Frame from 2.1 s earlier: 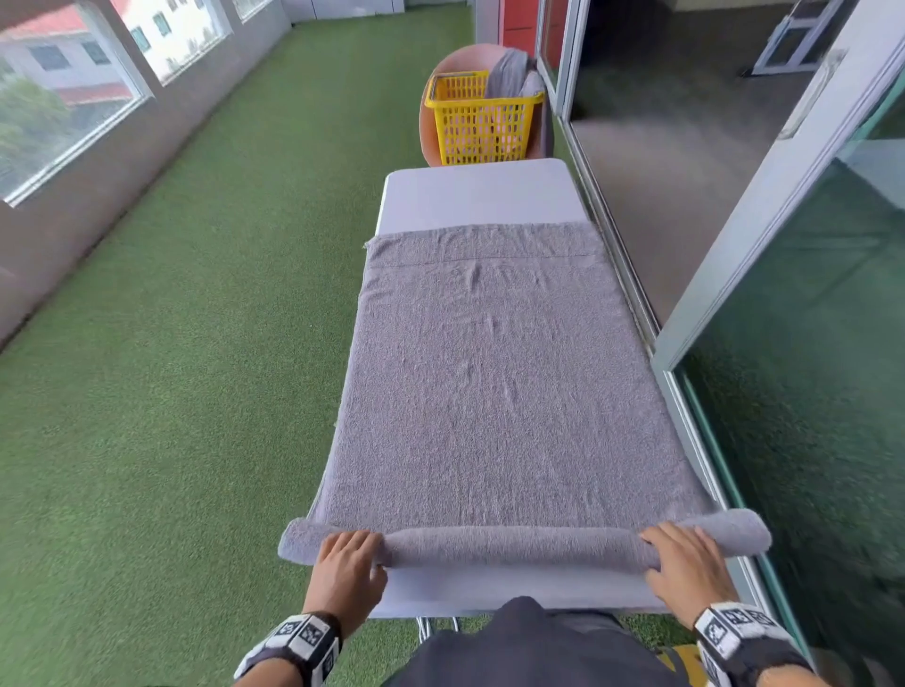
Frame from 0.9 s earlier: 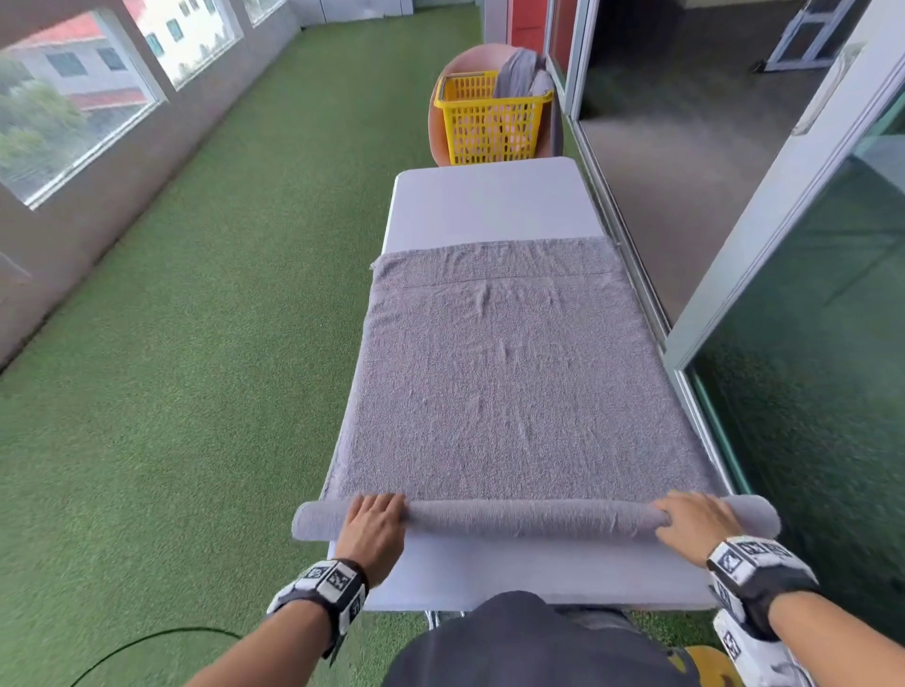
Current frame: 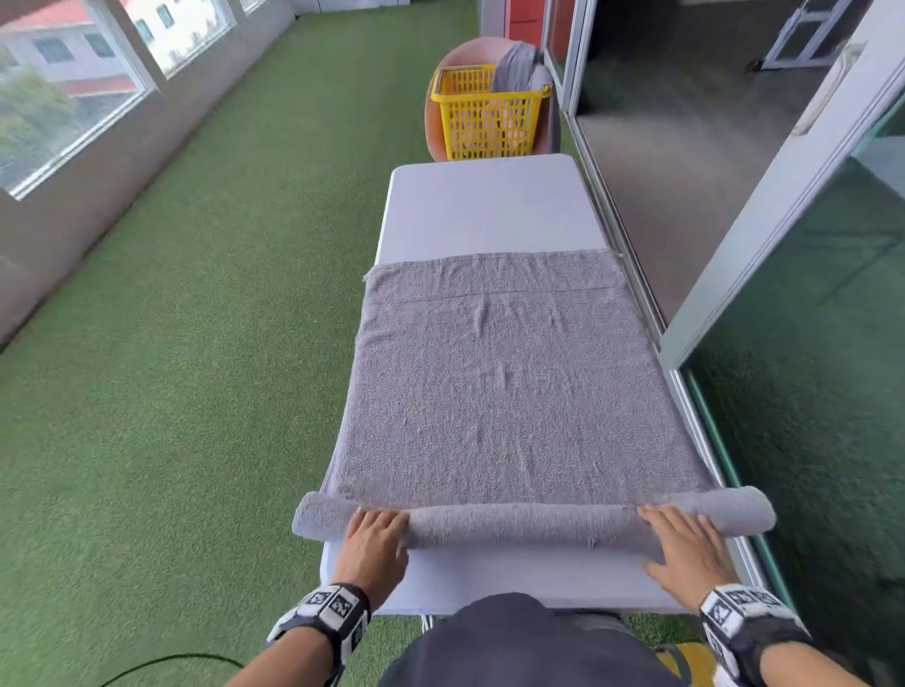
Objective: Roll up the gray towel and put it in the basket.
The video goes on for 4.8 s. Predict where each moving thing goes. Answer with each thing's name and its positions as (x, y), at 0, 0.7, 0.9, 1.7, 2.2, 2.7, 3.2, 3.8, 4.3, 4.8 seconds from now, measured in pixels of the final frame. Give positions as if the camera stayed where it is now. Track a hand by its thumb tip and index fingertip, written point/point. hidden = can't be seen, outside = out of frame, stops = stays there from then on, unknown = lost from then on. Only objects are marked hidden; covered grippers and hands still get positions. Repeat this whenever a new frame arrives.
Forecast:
gray towel: (513, 414) (512, 414) (511, 398) (516, 417) (513, 422) (515, 422) (516, 421) (516, 433) (520, 485) (525, 483)
left hand: (405, 572)/(408, 539) (411, 530)/(411, 521) (413, 495)/(405, 467) (405, 524)/(405, 512) (406, 542)/(411, 513) (401, 521)/(406, 487) (400, 503)/(397, 481) (400, 520)/(400, 490) (396, 602)/(396, 584) (400, 615)/(397, 559)
right hand: (640, 559)/(636, 510) (655, 526)/(643, 499) (639, 494)/(641, 461) (643, 521)/(633, 489) (653, 522)/(639, 489) (650, 516)/(636, 481) (642, 518)/(632, 486) (644, 526)/(632, 487) (668, 614)/(659, 567) (655, 609)/(648, 542)

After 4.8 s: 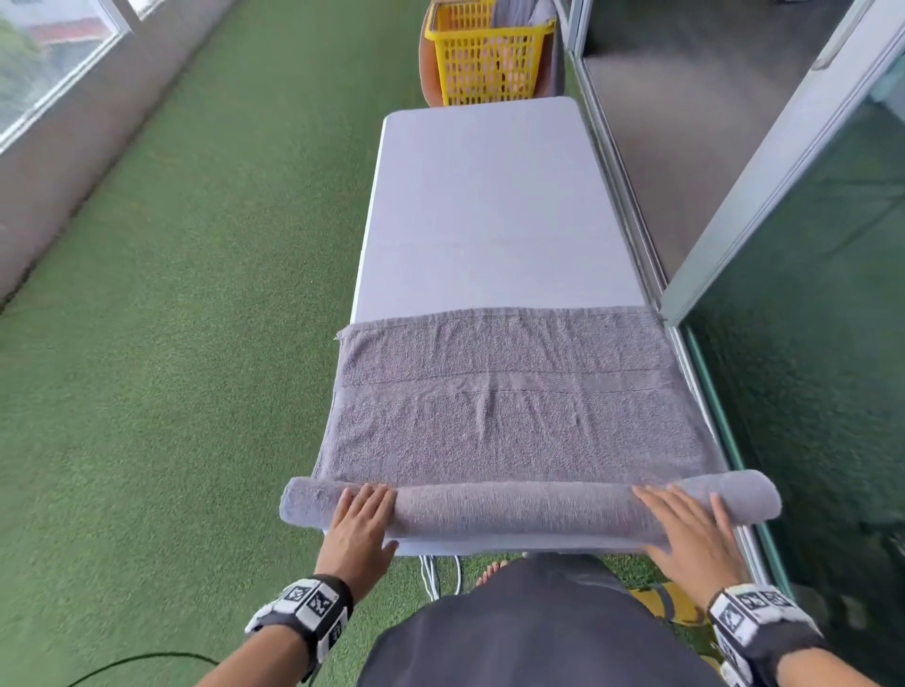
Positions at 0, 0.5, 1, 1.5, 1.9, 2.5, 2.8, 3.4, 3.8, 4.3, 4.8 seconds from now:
gray towel: (518, 433) (516, 432) (518, 421) (520, 392) (520, 379) (509, 360) (523, 440) (568, 475) (578, 492) (515, 482) (361, 484)
left hand: (398, 555)/(394, 505) (398, 512)/(397, 490) (406, 450)/(399, 447) (407, 410)/(401, 383) (405, 378)/(405, 355) (427, 431)/(411, 431) (523, 482)/(518, 505) (447, 618)/(468, 597) unknown
right hand: (640, 547)/(636, 487) (638, 508)/(628, 466) (633, 463)/(625, 436) (628, 397)/(623, 370) (622, 361)/(610, 353) (576, 437)/(614, 421) (521, 461)/(568, 461) (575, 525)/(584, 435) (584, 520)/(588, 444) (521, 524)/(520, 443) (361, 518)/(363, 444)

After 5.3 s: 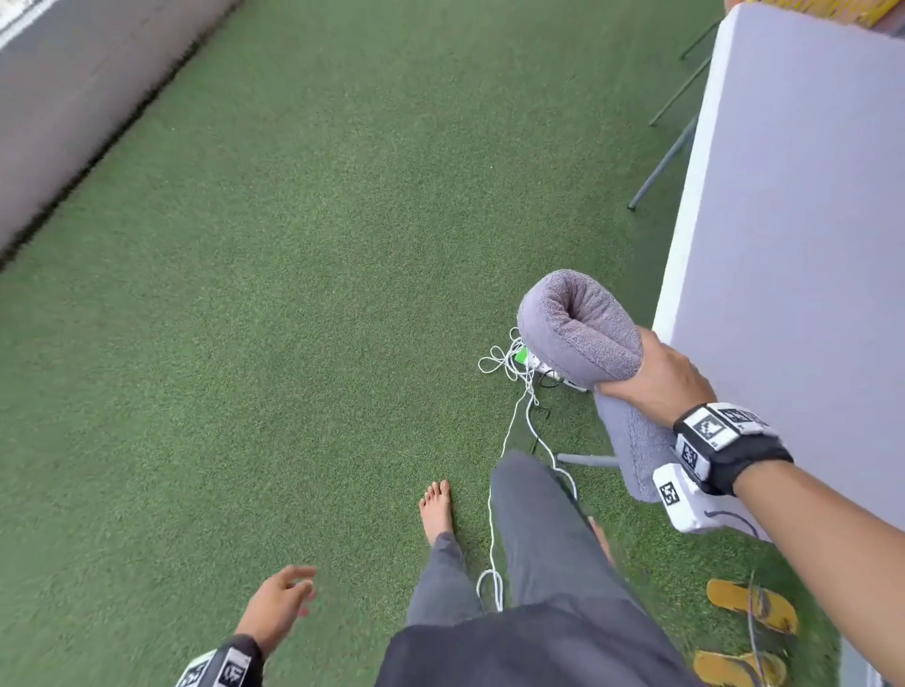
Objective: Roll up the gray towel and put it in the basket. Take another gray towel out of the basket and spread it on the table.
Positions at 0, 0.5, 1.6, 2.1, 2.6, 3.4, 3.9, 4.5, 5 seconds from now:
gray towel: (602, 360) (596, 308) hidden hidden hidden outside outside stops
left hand: (310, 589)/(323, 577) (291, 464)/(304, 460) unknown
right hand: (595, 387)/(624, 330) (575, 312)/(617, 270) unknown

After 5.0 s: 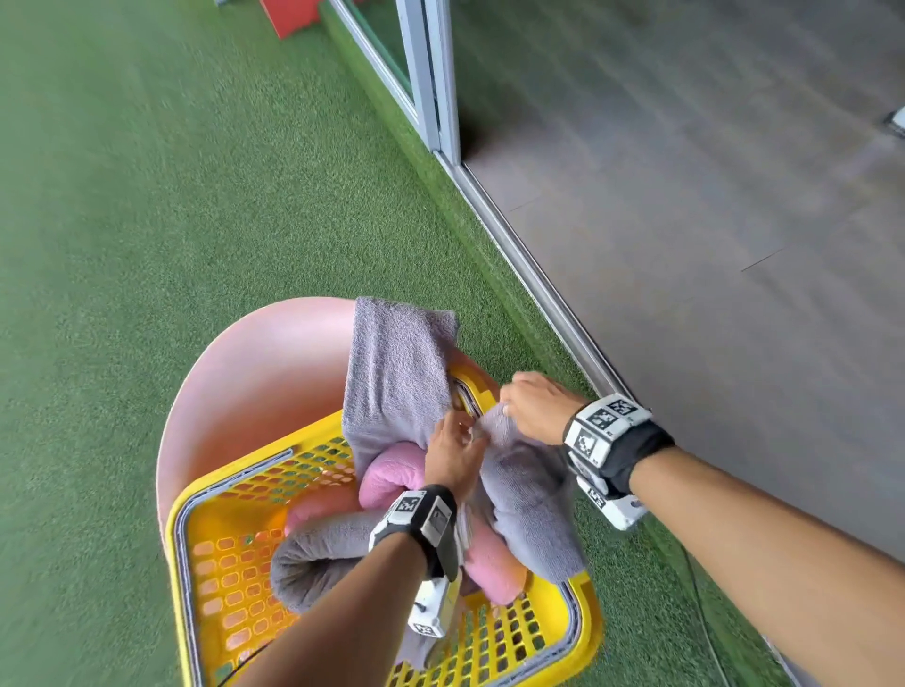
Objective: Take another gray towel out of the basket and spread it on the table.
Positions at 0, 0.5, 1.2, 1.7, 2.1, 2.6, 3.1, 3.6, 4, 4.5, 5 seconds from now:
gray towel: (529, 493) (556, 483) hidden outside outside outside outside outside outside outside outside
left hand: (489, 433)/(480, 427) (537, 477)/(512, 462) unknown
right hand: (512, 407)/(519, 417) (732, 379)/(706, 414) unknown

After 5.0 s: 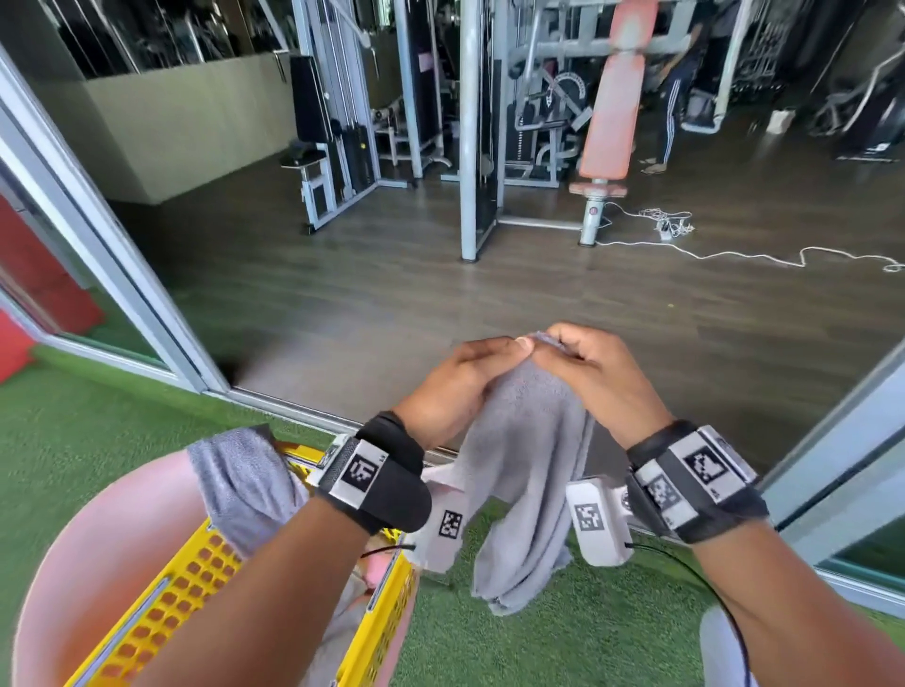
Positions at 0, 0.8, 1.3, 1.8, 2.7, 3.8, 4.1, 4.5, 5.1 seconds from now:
gray towel: (526, 467) (466, 501) (454, 494) (428, 474) (420, 484) (418, 474) (417, 466) (428, 484) (423, 449)
left hand: (526, 351)/(540, 363) (432, 310)/(431, 334) (456, 337)/(470, 367) (415, 303)/(435, 330) (386, 309)/(405, 334) (378, 303)/(395, 329) (371, 296)/(389, 319) (386, 328)/(394, 350) (356, 301)/(361, 335)
right hand: (524, 347)/(546, 366) (485, 385)/(518, 409) (468, 336)/(484, 371) (436, 317)/(455, 362) (416, 366)/(431, 388) (413, 356)/(412, 382) (407, 353)/(412, 379) (412, 356)/(456, 384) (426, 336)/(469, 361)

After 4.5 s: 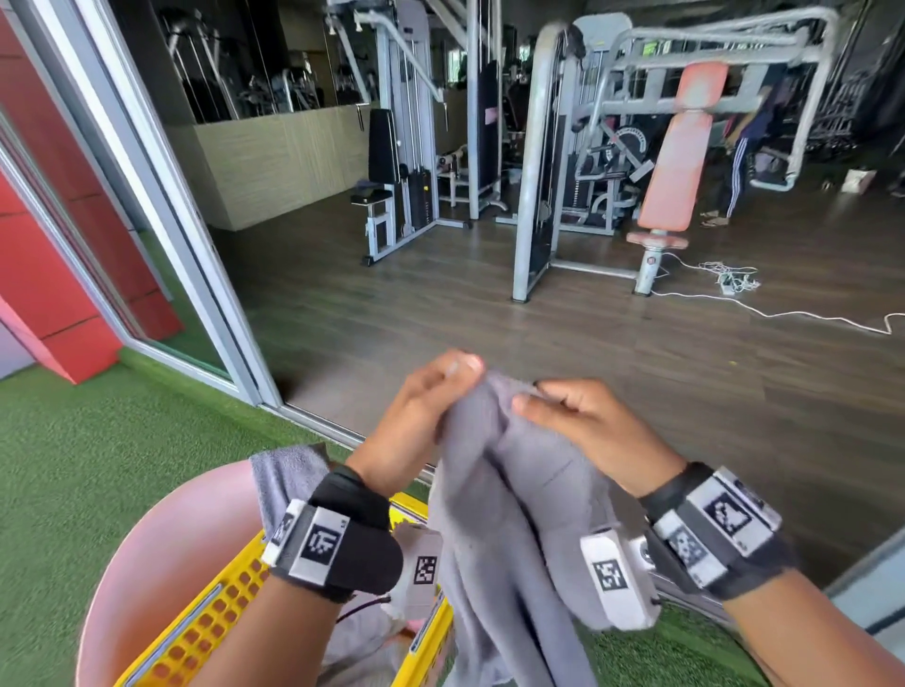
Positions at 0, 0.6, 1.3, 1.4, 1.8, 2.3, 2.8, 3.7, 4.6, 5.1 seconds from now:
gray towel: (516, 524) (510, 488) (509, 491) (491, 497) (506, 493) (509, 497) (498, 494) (519, 668) outside outside
left hand: (484, 366)/(487, 387) (456, 339)/(456, 370) (499, 348)/(502, 375) (483, 337)/(477, 374) (461, 314)/(456, 357) (498, 337)/(504, 364) (489, 335)/(490, 352) (581, 619)/(570, 615) outside outside
right hand: (510, 396)/(547, 427) (521, 377)/(560, 405) (510, 366)/(508, 338) (499, 381)/(497, 386) (488, 350)/(486, 364) (511, 339)/(509, 351) (516, 374)/(515, 387) (585, 553)/(550, 538) outside outside

